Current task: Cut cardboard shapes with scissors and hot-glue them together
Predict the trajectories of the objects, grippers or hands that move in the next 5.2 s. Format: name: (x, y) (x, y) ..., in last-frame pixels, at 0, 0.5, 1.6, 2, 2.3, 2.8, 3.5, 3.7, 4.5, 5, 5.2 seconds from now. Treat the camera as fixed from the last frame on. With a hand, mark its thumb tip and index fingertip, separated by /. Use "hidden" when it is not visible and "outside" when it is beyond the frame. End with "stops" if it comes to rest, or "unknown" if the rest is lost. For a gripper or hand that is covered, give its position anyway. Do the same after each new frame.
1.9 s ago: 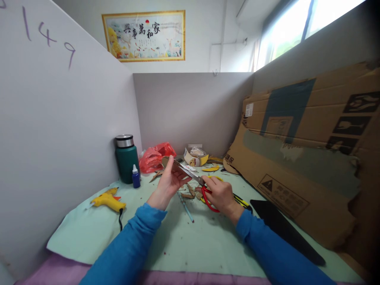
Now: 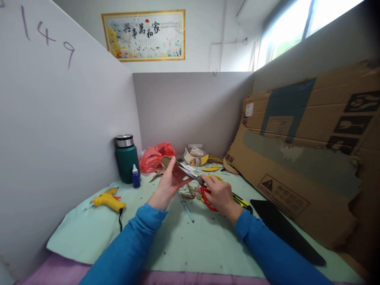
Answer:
crescent-shaped cardboard piece: (176, 167) (176, 166) (177, 166) (177, 166) (177, 166) (182, 164) (179, 162) (179, 162) (182, 163) stops
red-handled scissors: (201, 181) (200, 181) (201, 181) (202, 181) (207, 180) (210, 177) (205, 180) stops
right hand: (199, 187)/(202, 178) (199, 187)/(202, 178) (199, 187)/(202, 180) (201, 186)/(203, 182) (203, 182)/(205, 180) (205, 175)/(204, 179) (199, 182)/(199, 179) (197, 185)/(198, 180) (198, 183)/(197, 184) stops

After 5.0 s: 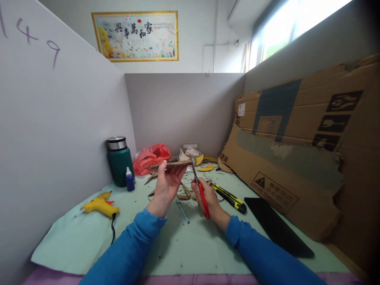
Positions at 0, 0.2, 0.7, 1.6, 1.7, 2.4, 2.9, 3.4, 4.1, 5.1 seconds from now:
crescent-shaped cardboard piece: (177, 164) (176, 164) (161, 158) (158, 158) (158, 158) (157, 157) (157, 157) (157, 157) (160, 158) (160, 159)
red-handled scissors: (198, 183) (198, 183) (194, 185) (192, 188) stops
left hand: (168, 161)/(174, 159) (167, 160)/(173, 160) (154, 157)/(167, 156) (151, 158)/(164, 154) (151, 158)/(164, 154) (151, 159)/(163, 154) (150, 160)/(163, 154) (151, 159)/(162, 155) (154, 160)/(165, 156) (154, 160)/(165, 157)
right hand: (192, 183)/(192, 186) (192, 184)/(192, 187) (189, 191)/(193, 190) (186, 193)/(192, 191) stops

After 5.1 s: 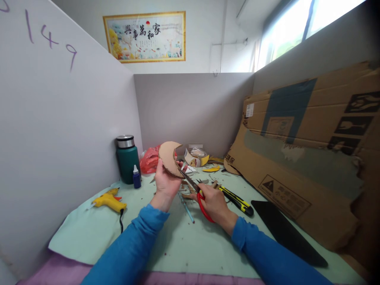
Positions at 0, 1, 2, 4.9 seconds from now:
crescent-shaped cardboard piece: (167, 158) (171, 159) (170, 159) (193, 191)
red-handled scissors: (197, 188) (197, 189) (198, 189) (200, 202)

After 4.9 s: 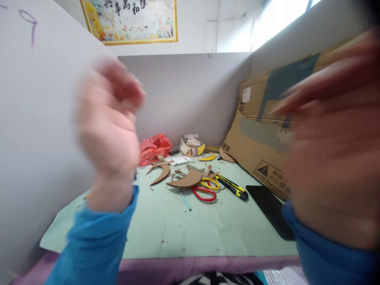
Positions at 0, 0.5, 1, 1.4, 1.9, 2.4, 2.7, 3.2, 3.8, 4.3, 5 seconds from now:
crescent-shaped cardboard piece: (190, 180) (192, 174) (168, 148) (164, 149) (163, 145) (159, 148) (158, 148) (165, 151) stops
red-handled scissors: (197, 190) (196, 190) (201, 167) (198, 173) (194, 176) stops

